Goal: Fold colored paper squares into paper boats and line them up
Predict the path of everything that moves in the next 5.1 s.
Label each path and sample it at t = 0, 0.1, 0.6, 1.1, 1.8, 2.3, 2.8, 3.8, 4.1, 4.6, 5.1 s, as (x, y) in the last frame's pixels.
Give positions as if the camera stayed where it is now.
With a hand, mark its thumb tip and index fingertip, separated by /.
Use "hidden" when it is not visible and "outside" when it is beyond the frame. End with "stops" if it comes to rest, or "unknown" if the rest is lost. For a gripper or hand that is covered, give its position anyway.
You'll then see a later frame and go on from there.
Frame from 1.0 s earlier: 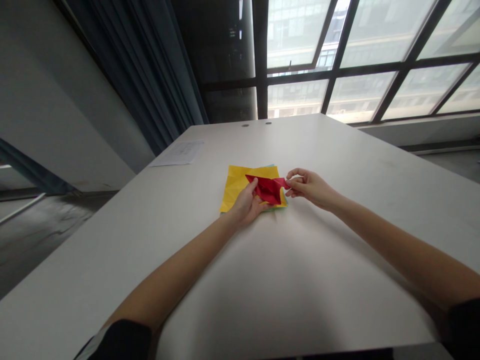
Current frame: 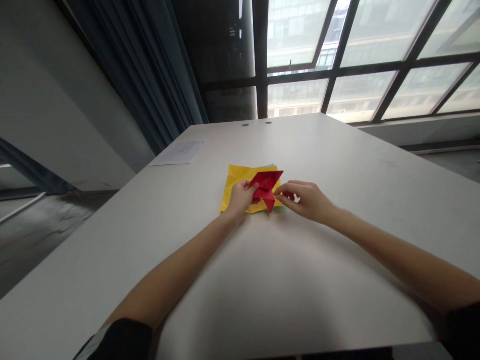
red paper square: (265, 188) (267, 192) (272, 199) (276, 201) (276, 213) (276, 205) (279, 203) (277, 191) stops
left hand: (260, 184)/(259, 186) (262, 186)/(259, 189) (269, 194)/(266, 196) (275, 197)/(271, 195) (264, 200)/(269, 200) (265, 199)/(269, 194) (261, 198)/(269, 197) (259, 193)/(264, 184) (259, 193)/(264, 184) (257, 189)/(260, 188) (261, 187)/(261, 187)
right hand: (281, 198)/(276, 199) (281, 198)/(274, 199) (284, 194)/(279, 192) (290, 193)/(286, 196) (282, 212)/(282, 208) (293, 201)/(293, 207) (289, 193)/(291, 195) (299, 179)/(286, 182) (294, 192)/(283, 172) (290, 190)/(283, 171) (293, 188)/(286, 184)

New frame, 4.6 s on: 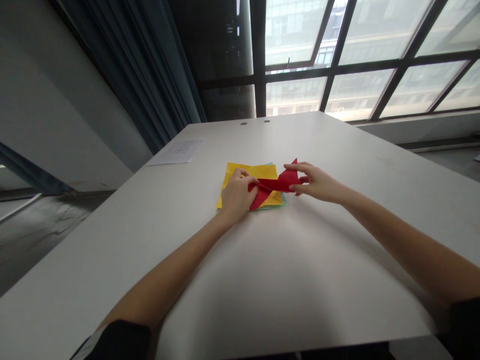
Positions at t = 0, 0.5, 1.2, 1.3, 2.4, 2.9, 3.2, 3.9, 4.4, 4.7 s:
red paper square: (275, 185) (274, 188) (274, 179) (272, 179) (285, 180) (281, 179) (283, 181) (284, 178) (262, 179) (259, 189)
left hand: (256, 186)/(259, 184) (260, 183)/(260, 183) (264, 186)/(268, 182) (265, 187)/(268, 184) (248, 180)/(257, 177) (261, 172)/(248, 187) (263, 175)/(253, 183) (242, 177)/(252, 171) (227, 201)/(238, 191) (242, 203)/(240, 205)
right hand: (290, 186)/(282, 167) (293, 184)/(285, 180) (287, 190)/(282, 183) (288, 193)/(282, 183) (296, 173)/(297, 167) (294, 168)/(296, 170) (295, 169)/(295, 170) (313, 154)/(317, 159) (282, 159)/(284, 159) (279, 170)/(276, 168)

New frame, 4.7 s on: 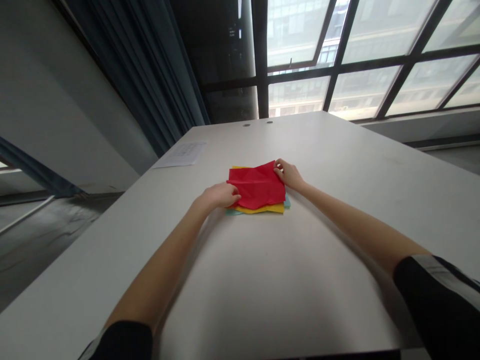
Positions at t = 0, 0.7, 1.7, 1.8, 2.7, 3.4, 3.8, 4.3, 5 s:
red paper square: (257, 186) (253, 182) (249, 180) (248, 180) (250, 184) (250, 185) (250, 183) (206, 183) (188, 185)
stack of yellow and green paper squares: (257, 199) (257, 199) (249, 191) (250, 190) (251, 189) (251, 189) (250, 188) (208, 188) (189, 189)
left hand: (240, 199)/(238, 201) (247, 217)/(243, 185) (243, 209)/(240, 194) (244, 209)/(240, 196) (251, 177)/(250, 172) (241, 177)/(234, 170) (251, 182)/(248, 180) (213, 188)/(207, 181) (188, 186)/(189, 181)
right hand: (275, 169)/(273, 167) (272, 183)/(270, 178) (272, 202)/(265, 197) (271, 200)/(267, 198) (255, 189)/(256, 185) unknown

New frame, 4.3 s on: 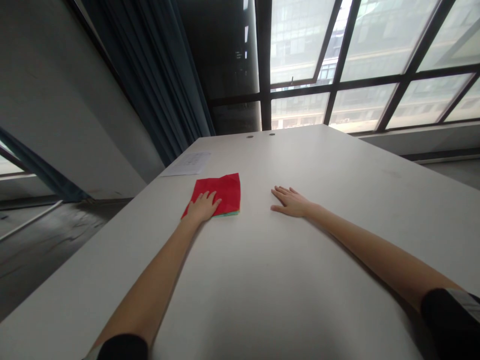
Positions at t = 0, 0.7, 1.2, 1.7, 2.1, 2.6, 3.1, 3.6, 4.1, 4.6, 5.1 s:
red paper square: (215, 195) (196, 196) (195, 195) (195, 195) (195, 195) (195, 195) (195, 195) (195, 195) (194, 195) (194, 195) (248, 194)
stack of yellow and green paper squares: (215, 199) (197, 200) stops
left hand: (220, 199)/(214, 192) (197, 197)/(197, 191) (261, 208)/(259, 195) (263, 211)/(261, 199) (262, 211)/(261, 199) unknown
right hand: (271, 208)/(271, 191) (303, 207)/(294, 191) (302, 214)/(292, 197) (302, 213)/(293, 196) unknown

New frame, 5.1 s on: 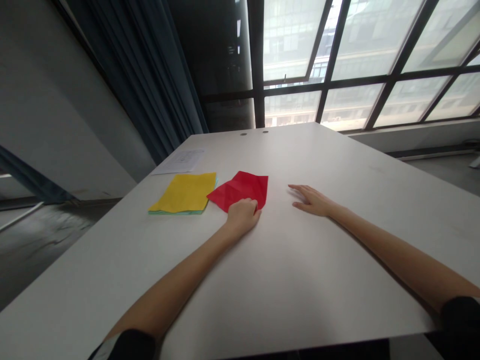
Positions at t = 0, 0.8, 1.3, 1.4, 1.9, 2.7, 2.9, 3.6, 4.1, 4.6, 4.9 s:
red paper square: (241, 191) (272, 198) (272, 200) (273, 200) (273, 200) (273, 211) (272, 209) (270, 205) stops
left hand: (261, 209)/(256, 210) (253, 203)/(250, 199) (248, 201)/(246, 192) (247, 201)/(247, 189) (246, 200)/(247, 198) (237, 198)/(246, 198) (245, 197)/(250, 196) (257, 208)/(256, 208) (269, 205)/(267, 196) (266, 212)/(261, 195) (257, 213)/(251, 195)
right hand: (295, 204)/(288, 186) (293, 201)/(291, 197) (294, 200)/(291, 197) (294, 199)/(292, 191) (296, 198)/(293, 194) (301, 197)/(292, 200) (293, 201)/(290, 200) (293, 205)/(283, 200) (278, 208)/(273, 200) (281, 213)/(276, 194) (287, 215)/(279, 194)

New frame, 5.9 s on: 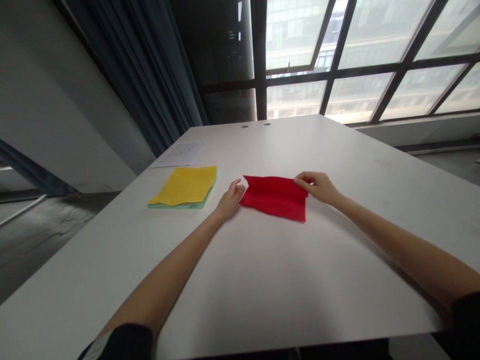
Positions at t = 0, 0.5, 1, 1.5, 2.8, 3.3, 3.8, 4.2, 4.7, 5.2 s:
left hand: (242, 186)/(241, 181) (255, 202)/(256, 197) (253, 198)/(250, 191) (252, 199)/(245, 189) (240, 197)/(249, 196) (268, 203)/(269, 191) (271, 211)/(267, 193) (263, 212)/(257, 192) (262, 211)/(257, 191) (258, 204)/(248, 185)
right hand: (296, 180)/(294, 184) (309, 179)/(303, 174) (298, 194)/(293, 194) (300, 197)/(297, 183) (309, 189)/(298, 194) (287, 202)/(279, 196) (287, 207)/(280, 192) (299, 217)/(288, 189) (297, 199)/(293, 200) (302, 173)/(301, 178)

